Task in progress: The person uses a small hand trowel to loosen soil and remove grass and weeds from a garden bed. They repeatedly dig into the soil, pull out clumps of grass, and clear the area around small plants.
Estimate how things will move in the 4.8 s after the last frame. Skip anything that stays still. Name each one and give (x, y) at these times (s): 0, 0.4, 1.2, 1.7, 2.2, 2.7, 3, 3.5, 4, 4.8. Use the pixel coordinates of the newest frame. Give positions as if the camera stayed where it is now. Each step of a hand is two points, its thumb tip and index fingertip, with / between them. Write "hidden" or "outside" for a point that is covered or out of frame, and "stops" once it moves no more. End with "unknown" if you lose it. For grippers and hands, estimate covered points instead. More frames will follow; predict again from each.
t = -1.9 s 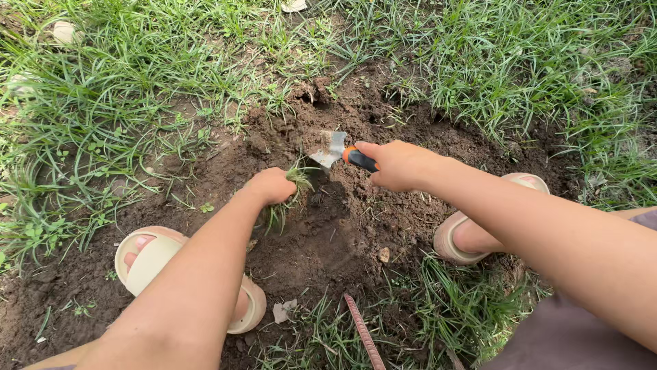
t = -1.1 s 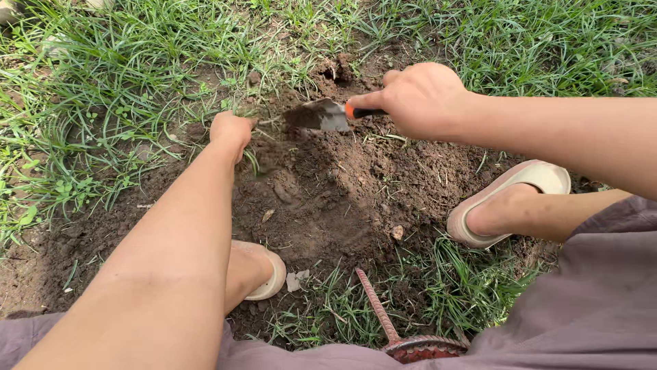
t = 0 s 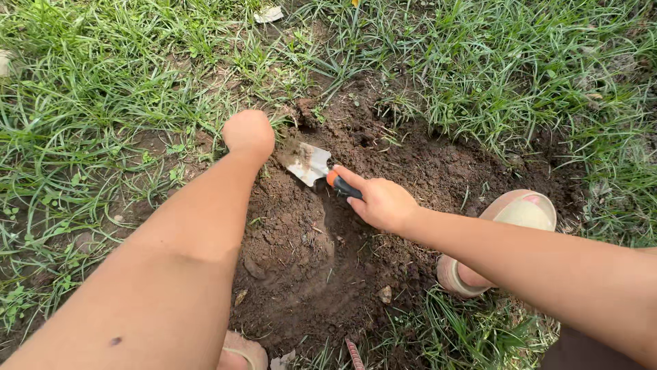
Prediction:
hand trowel with orange and black handle: (331, 178) (331, 167) (348, 205) (378, 232) (377, 183) (313, 155) (293, 183) (318, 189) (315, 166) (326, 165)
bunch of uprooted grass: (242, 143) (254, 121) (277, 196) (298, 194) (295, 223) (269, 162) (254, 127) (252, 150) (244, 169) (232, 197)
left hand: (258, 130)/(256, 132) (246, 138)/(244, 133) (260, 179)/(251, 181) (281, 172)/(265, 174) (285, 225)/(283, 219) (223, 133)/(219, 124) (235, 133)/(234, 132) (244, 159)/(240, 156) (199, 167)/(195, 150) (242, 179)/(233, 176)
right hand: (350, 203)/(337, 165) (355, 196)/(334, 157) (383, 231)/(354, 192) (425, 261)/(387, 224) (409, 218)/(388, 170) (333, 168)/(307, 155) (315, 213)/(306, 176) (350, 219)/(323, 186) (348, 176)/(325, 154) (369, 177)/(329, 156)

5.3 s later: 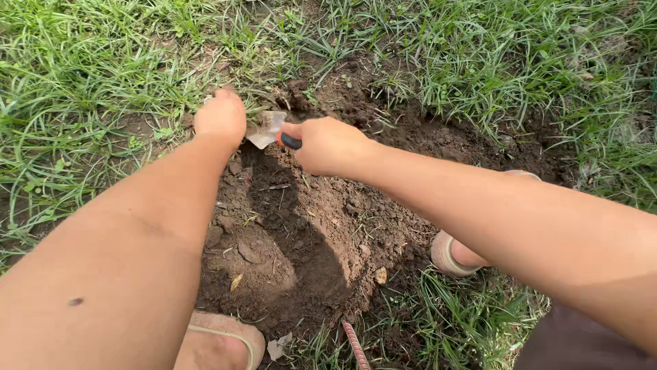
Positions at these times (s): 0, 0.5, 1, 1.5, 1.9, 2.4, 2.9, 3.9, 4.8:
hand trowel with orange and black handle: (281, 136) (299, 138) (289, 134) (330, 163) (369, 165) (377, 142) (332, 189) (260, 198) (233, 170)
rusty red stool with sprocket seat and rebar legs: (357, 349) (357, 349) (357, 349) (357, 349) (357, 349) (357, 349) (357, 349) outside (386, 342)
bunch of uprooted grass: (249, 105) (237, 113) (236, 120) (276, 145) (281, 160) (409, 269) hidden hidden hidden
left hand: (236, 108)/(231, 101) (225, 99)/(219, 94) (229, 94)/(218, 91) (267, 136)/(259, 144) (256, 141)/(261, 143) (417, 236)/(393, 216) (324, 151)/(345, 166) (274, 213)/(259, 215) (251, 185)/(238, 190)
right hand: (308, 152)/(285, 130) (319, 166)/(300, 132) (308, 155)/(287, 121) (364, 193)/(325, 164) (409, 189)/(378, 139) (426, 176)/(399, 111) (352, 250)/(340, 200) (330, 333)/(329, 315) (340, 284)/(336, 281)

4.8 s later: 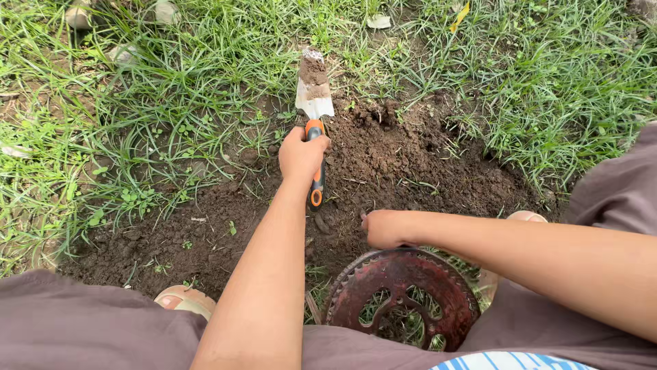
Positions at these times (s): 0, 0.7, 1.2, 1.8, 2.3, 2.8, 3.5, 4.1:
hand trowel with orange and black handle: (314, 127) (389, 98) (384, 88) (391, 109) (390, 84) (372, 107) (372, 145) (366, 91)
rusty red stool with sprocket seat and rebar legs: (400, 302) (410, 288) stops
small clump of grass with soil: hidden hidden hidden hidden hidden hidden (324, 99) (326, 82)
left hand: (326, 142)/(312, 146) (336, 127)/(326, 139) (332, 144)/(323, 153) (343, 118)/(345, 120) (312, 151)/(310, 153) (322, 106)/(316, 108) (314, 105)/(311, 106) (309, 91)/(312, 83)
right hand: (377, 241)/(371, 241) (390, 88)/(398, 101) (386, 89)/(409, 89) (396, 135)/(393, 116) (423, 99)/(396, 84) (390, 120)/(373, 102) (389, 181)/(382, 149) (385, 100)/(368, 92)

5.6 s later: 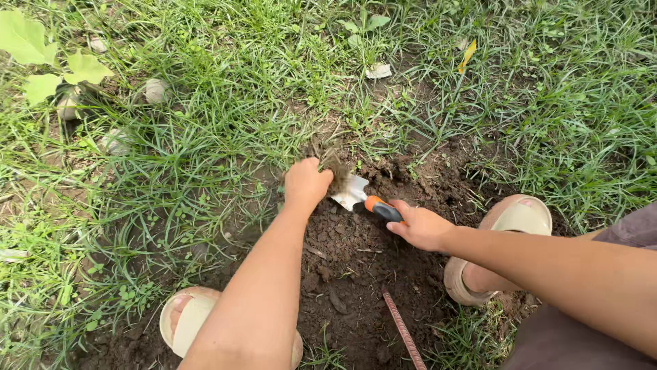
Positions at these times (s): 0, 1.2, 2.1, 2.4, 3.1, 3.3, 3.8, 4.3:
hand trowel with orange and black handle: (372, 203) (357, 220) (348, 219) (341, 247) (314, 222) (320, 247) (345, 223) (369, 255)
left hand: (326, 175)/(315, 177) (270, 237)/(265, 222) (273, 228)/(262, 229) (273, 228)/(269, 226) (240, 241)/(240, 220) (257, 233)/(254, 224) (269, 244)/(272, 238) (281, 239)/(274, 233)
right hand: (388, 226)/(387, 201) (395, 227)/(365, 211) (380, 235)/(349, 209) (374, 265)/(348, 236) (342, 226)/(320, 214) (345, 263)/(320, 237) (380, 225)/(347, 216) (397, 279)/(373, 244)

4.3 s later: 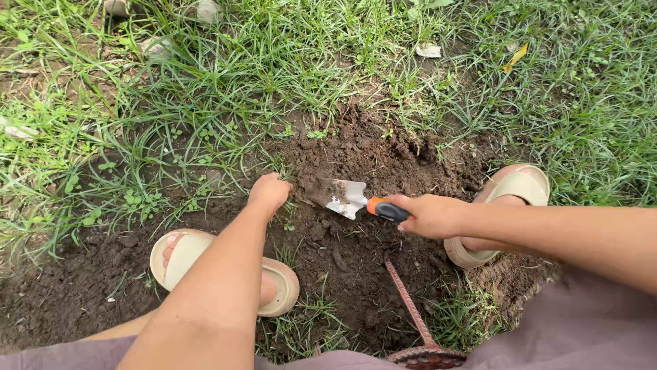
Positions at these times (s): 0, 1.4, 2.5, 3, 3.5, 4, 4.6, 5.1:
hand trowel with orange and black handle: (373, 206) (330, 182) (325, 195) (308, 180) (330, 157) (334, 168) (327, 163) (271, 171)
small tuft of grass and weeds: hidden hidden hidden (257, 201) (247, 182) (252, 208) (252, 195) (249, 176)
left hand: (283, 188)/(275, 183) (271, 195)/(263, 216) (253, 178)/(253, 179) (249, 180)/(251, 172) (237, 192)/(232, 192) (256, 224)/(236, 213) (244, 211)/(236, 198) (234, 191)/(233, 180)
right hand: (397, 229)/(378, 197) (371, 186)/(383, 175) (347, 214)/(323, 184) (332, 186)/(305, 173) (377, 158)/(329, 142) (370, 184)/(363, 166) (356, 174)/(330, 155) (286, 183)/(269, 169)

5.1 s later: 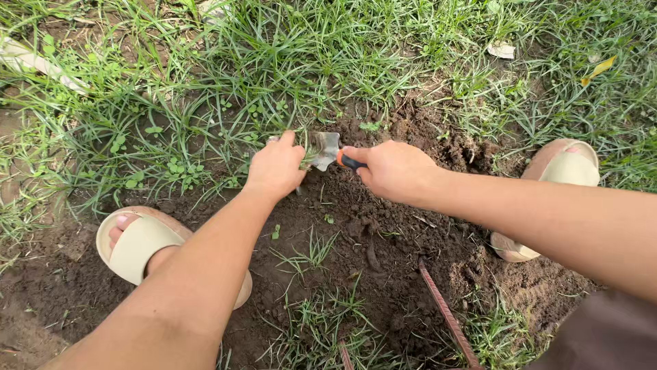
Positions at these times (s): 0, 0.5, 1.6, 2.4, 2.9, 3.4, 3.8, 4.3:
hand trowel with orange and black handle: (341, 157) (331, 172) (380, 132) (403, 111) (374, 142) (403, 120) (355, 138) (409, 157)
small tuft of grass and weeds: (306, 156) (279, 148) (295, 130) (314, 128) (309, 115) (295, 137) (302, 110) (314, 166)
left hand: (289, 169)/(288, 157) (261, 151)/(261, 153) (293, 106)/(288, 114) (295, 130)/(298, 116) (289, 112)/(288, 114) (278, 130)/(285, 123) (289, 102)/(285, 101) (305, 165)/(303, 164)
right hand: (357, 174)/(338, 155) (355, 195)/(332, 168) (406, 152)/(384, 122) (435, 128)/(411, 104) (390, 161)/(373, 130) (431, 140)/(407, 112) (370, 155)/(357, 123) (438, 176)/(410, 147)

